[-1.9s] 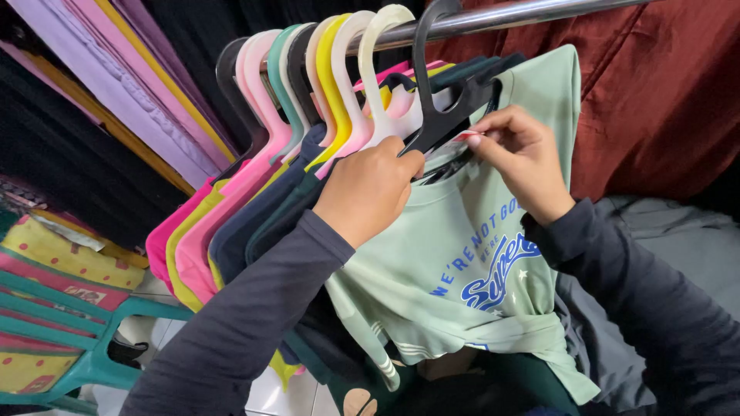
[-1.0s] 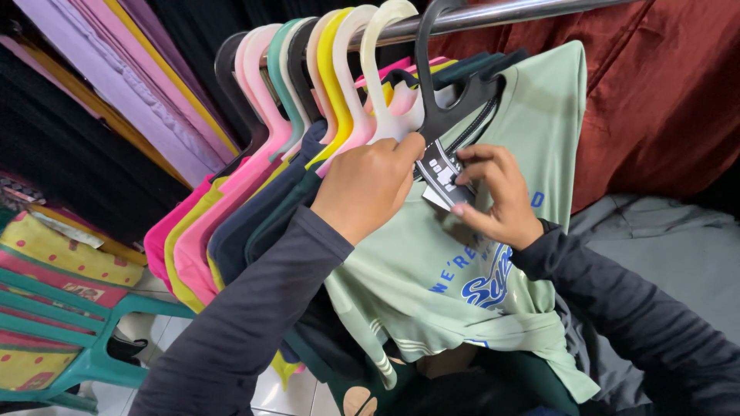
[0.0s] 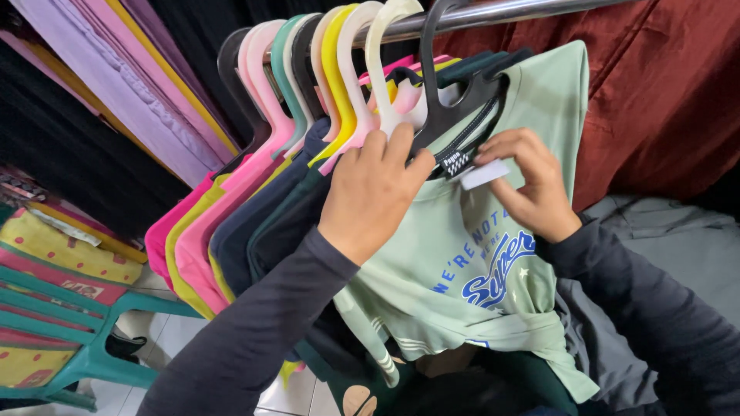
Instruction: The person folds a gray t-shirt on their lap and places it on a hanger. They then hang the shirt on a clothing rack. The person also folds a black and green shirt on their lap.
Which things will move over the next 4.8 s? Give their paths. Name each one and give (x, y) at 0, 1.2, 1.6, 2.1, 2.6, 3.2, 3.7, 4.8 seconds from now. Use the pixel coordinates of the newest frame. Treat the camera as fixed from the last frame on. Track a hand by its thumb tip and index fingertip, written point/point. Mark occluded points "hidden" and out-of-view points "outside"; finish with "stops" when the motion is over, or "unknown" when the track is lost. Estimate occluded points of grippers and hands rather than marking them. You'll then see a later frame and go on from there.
light green printed t-shirt: (476, 248) (465, 246) (466, 247) (459, 238) (461, 239) (448, 235) (436, 239) (442, 233)
left hand: (404, 144)/(411, 159) (393, 179)/(399, 200) (397, 186)/(397, 209) (392, 207)/(402, 173) (389, 217)/(387, 164) (368, 203)/(377, 154) (402, 255)/(400, 201) (409, 315)/(404, 269)
right hand: (486, 167)/(478, 158) (441, 174)/(426, 169) (449, 173)/(430, 175) (504, 86)/(498, 49) (470, 99)/(492, 44) (448, 102)/(481, 45) (442, 112)/(476, 56) (436, 235)/(439, 194)

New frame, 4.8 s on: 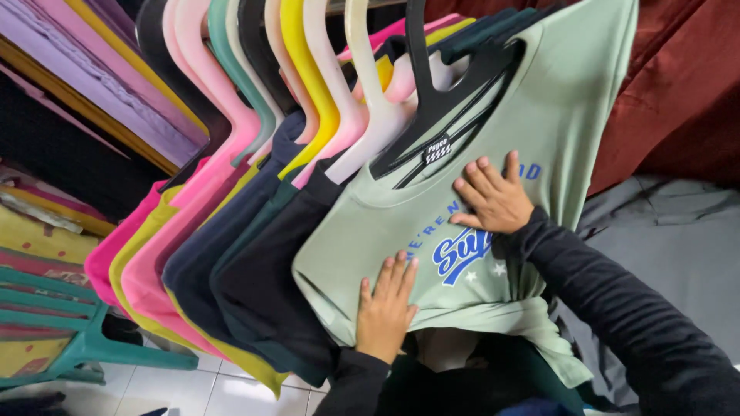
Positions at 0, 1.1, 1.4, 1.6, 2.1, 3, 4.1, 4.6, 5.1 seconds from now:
light green printed t-shirt: (457, 220) (446, 212) (441, 211) (436, 212) (434, 209) (425, 219) (443, 215) (442, 213) (417, 216)
left hand: (417, 303)/(415, 259) (456, 282)/(467, 245) (406, 319)/(415, 271) (402, 318)/(399, 276) (370, 307)/(390, 274) (439, 273)/(435, 235) (387, 222)/(379, 194) (397, 257)/(413, 230) (408, 304)/(416, 257)
right hand: (449, 220)/(456, 176) (445, 234)/(451, 189) (476, 219)/(467, 190) (469, 218)/(462, 186) (482, 214)/(476, 182) (428, 219)/(436, 183) (491, 100)/(552, 20) (465, 174)/(506, 115) (442, 219)/(466, 168)

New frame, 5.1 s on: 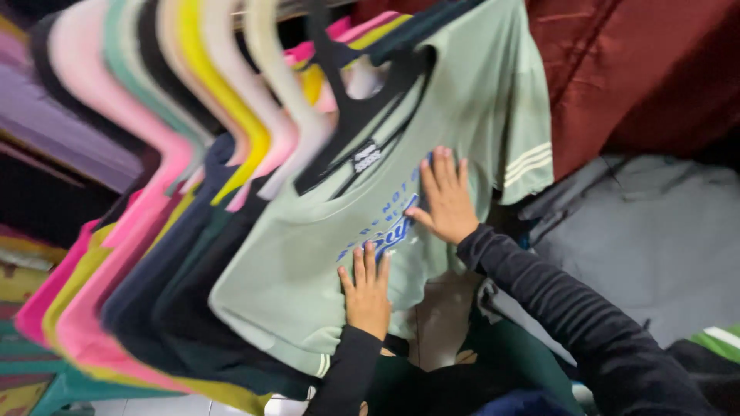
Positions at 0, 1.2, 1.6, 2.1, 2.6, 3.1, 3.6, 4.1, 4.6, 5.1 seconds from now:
light green printed t-shirt: (379, 214) (422, 173) stops
gray t-shirt: (647, 248) outside outside (701, 288) (730, 276) (724, 270) (720, 268) (709, 271) (703, 271) (699, 276)
left hand: (384, 301)/(386, 254) (618, 277)/(631, 242) (592, 264)/(619, 252) (553, 315)/(550, 318) (611, 288)/(635, 280) (606, 189)/(628, 188) (617, 220)/(640, 182) (624, 305)/(632, 253) (625, 304)/(631, 253) (620, 309)/(627, 256)
right hand: (404, 214)/(421, 161) (715, 276)/outside (719, 289)/outside (674, 348)/(679, 340) (700, 276)/outside (696, 280)/(736, 268) (694, 281)/(733, 268) (690, 280)/(731, 267) (687, 261)/outside (680, 267)/(739, 259)

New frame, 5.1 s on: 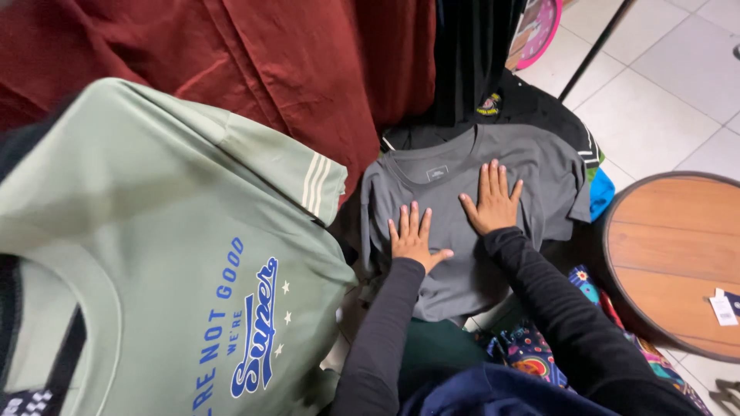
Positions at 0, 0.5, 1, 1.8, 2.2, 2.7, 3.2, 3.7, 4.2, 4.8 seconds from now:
gray t-shirt: (457, 217) (450, 233) (453, 231) (461, 236) (462, 233) (439, 258) (415, 256) (417, 272) (414, 286) (413, 270)
left hand: (452, 255)/(428, 211) (437, 268)/(422, 231) (437, 246)/(413, 196) (439, 223)/(386, 184) (440, 230)/(394, 191) (456, 231)/(423, 210) (442, 260)/(437, 229) (429, 300)/(436, 263) (395, 319)/(414, 289) (298, 294)/(303, 274)
right hand: (460, 196)/(484, 164) (459, 221)/(481, 190) (427, 233)/(439, 192) (464, 191)/(488, 158) (495, 175)/(512, 140) (454, 256)/(448, 243) (433, 195)/(420, 184) (388, 232)/(367, 245) (397, 207)/(385, 202) (536, 226)/(545, 185)

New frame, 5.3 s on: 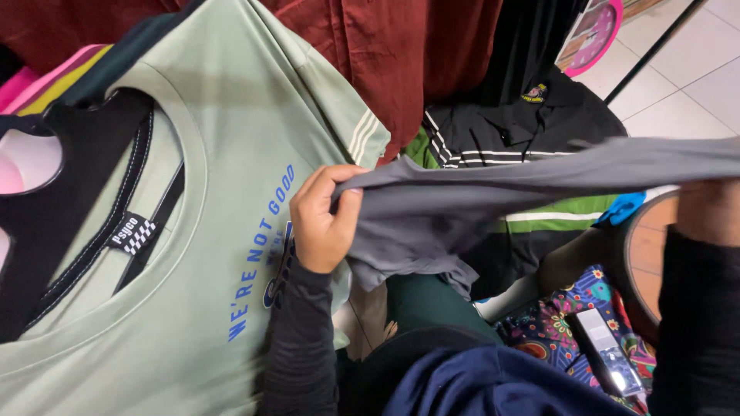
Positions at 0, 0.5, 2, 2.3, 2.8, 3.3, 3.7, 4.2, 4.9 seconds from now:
gray t-shirt: (462, 208) (494, 245) (519, 171) (515, 171) (517, 170) (506, 176) (504, 184) (497, 204) (505, 219)
left hand: (356, 191)/(362, 175) (390, 189)/(392, 186) (485, 206)/(478, 171) (470, 196)/(450, 152) (480, 231)/(477, 177) (459, 229)/(453, 187) (459, 228)/(455, 188) (437, 189)/(441, 156) (432, 233)/(435, 219)
right hand: (734, 160)/(705, 155) (659, 218)/(663, 193) (479, 186)/(493, 152) (493, 166)/(509, 127) (468, 197)/(488, 163) (528, 175)/(559, 151) (524, 134)/(542, 101) (544, 185)/(543, 180) (559, 238)/(556, 224)

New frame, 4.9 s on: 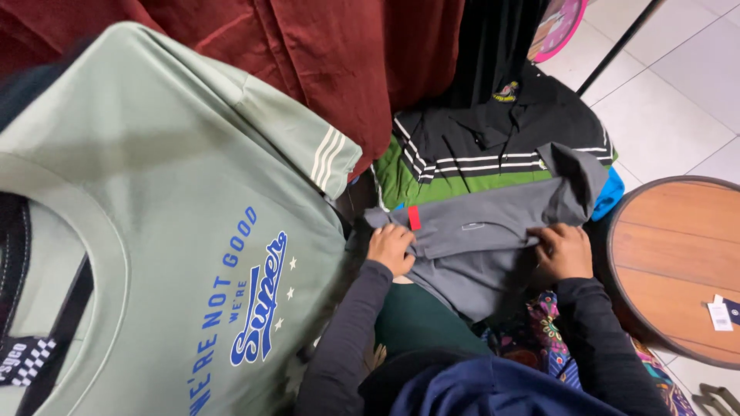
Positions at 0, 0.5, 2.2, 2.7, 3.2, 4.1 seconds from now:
gray t-shirt: (480, 237) (481, 225) (487, 258) (487, 258) (487, 258) (461, 249)
black plastic hanger: hidden hidden outside outside (610, 48) (516, 213)
left hand: (409, 253)/(411, 239) (457, 240)/(455, 201) outside outside (424, 90)/(431, 79) (408, 257)/(398, 241)
right hand: (539, 244)/(535, 231) (477, 211)/(498, 181) unknown

